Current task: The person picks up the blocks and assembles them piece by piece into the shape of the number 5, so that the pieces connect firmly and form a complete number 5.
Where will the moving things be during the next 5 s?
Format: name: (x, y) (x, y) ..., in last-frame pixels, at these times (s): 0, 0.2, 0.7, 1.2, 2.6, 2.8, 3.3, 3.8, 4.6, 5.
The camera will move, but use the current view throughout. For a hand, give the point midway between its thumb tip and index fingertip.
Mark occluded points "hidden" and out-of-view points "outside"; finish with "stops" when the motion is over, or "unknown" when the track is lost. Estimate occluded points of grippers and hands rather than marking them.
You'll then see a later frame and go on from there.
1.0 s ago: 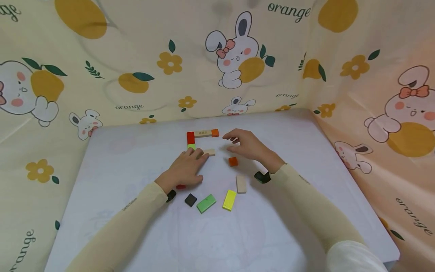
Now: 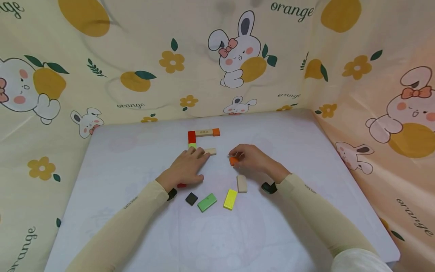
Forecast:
small orange square block: (234, 161) (234, 161) (234, 161) (233, 155) (222, 151) stops
right hand: (236, 160) (237, 161) (236, 161) (236, 156) (223, 151) stops

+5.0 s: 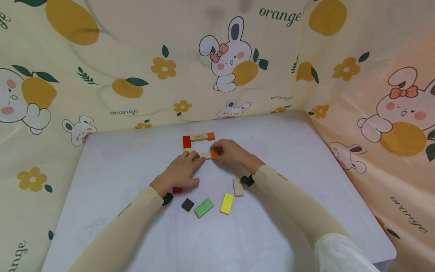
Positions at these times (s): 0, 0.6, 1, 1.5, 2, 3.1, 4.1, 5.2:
plain wooden rectangular block: (238, 187) (238, 187) (238, 187) (238, 187) (238, 186) (238, 187) (229, 175) (221, 168)
right hand: (216, 155) (232, 148) (245, 162) (245, 181) (242, 184) (241, 188) (233, 174) (224, 168)

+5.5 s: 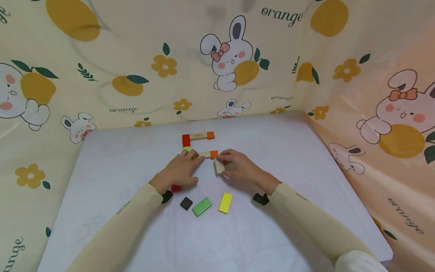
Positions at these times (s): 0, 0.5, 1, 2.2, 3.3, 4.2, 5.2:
right hand: (223, 166) (222, 166) (221, 167) (220, 166) (220, 167) (217, 157) (217, 157)

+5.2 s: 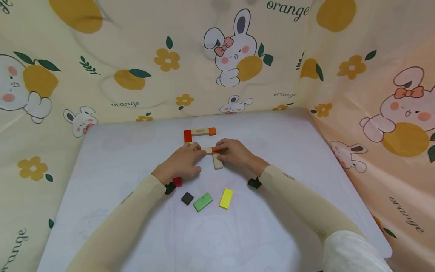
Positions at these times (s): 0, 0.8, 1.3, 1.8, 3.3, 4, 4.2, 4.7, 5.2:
yellow rectangular block: (226, 198) (226, 198) (226, 198) (226, 198) (224, 188) (217, 177) stops
left hand: (207, 161) (205, 151) (218, 174) (231, 192) (229, 190) (223, 178) stops

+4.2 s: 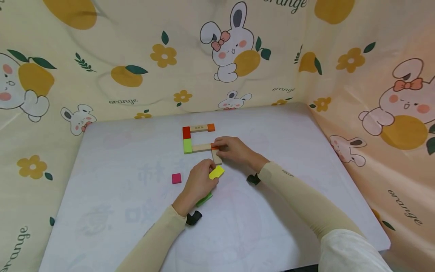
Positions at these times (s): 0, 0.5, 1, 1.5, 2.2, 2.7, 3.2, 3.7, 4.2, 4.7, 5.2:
green rectangular block: (205, 199) (205, 199) (205, 199) (205, 199) (205, 199) (205, 199) (205, 199) (202, 197) (202, 197) (201, 193) (200, 186)
left hand: (221, 173) (220, 172) (220, 171) (219, 171) (219, 172) (216, 168) (210, 183) (209, 197) (209, 197) (208, 194) (206, 186)
right hand: (218, 150) (218, 150) (218, 150) (218, 150) (218, 151) (220, 149) (229, 159) (227, 171) stops

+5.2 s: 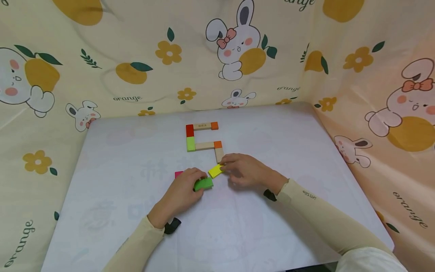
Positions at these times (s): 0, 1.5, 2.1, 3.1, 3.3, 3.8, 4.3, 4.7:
green rectangular block: (203, 184) (201, 178) stops
left hand: (209, 184) (206, 177) (207, 177) (206, 176) (206, 176) (192, 168) (183, 176) (184, 177)
right hand: (230, 173) (230, 173) (229, 173) (228, 172) (227, 168) (226, 170) (217, 181) (216, 183)

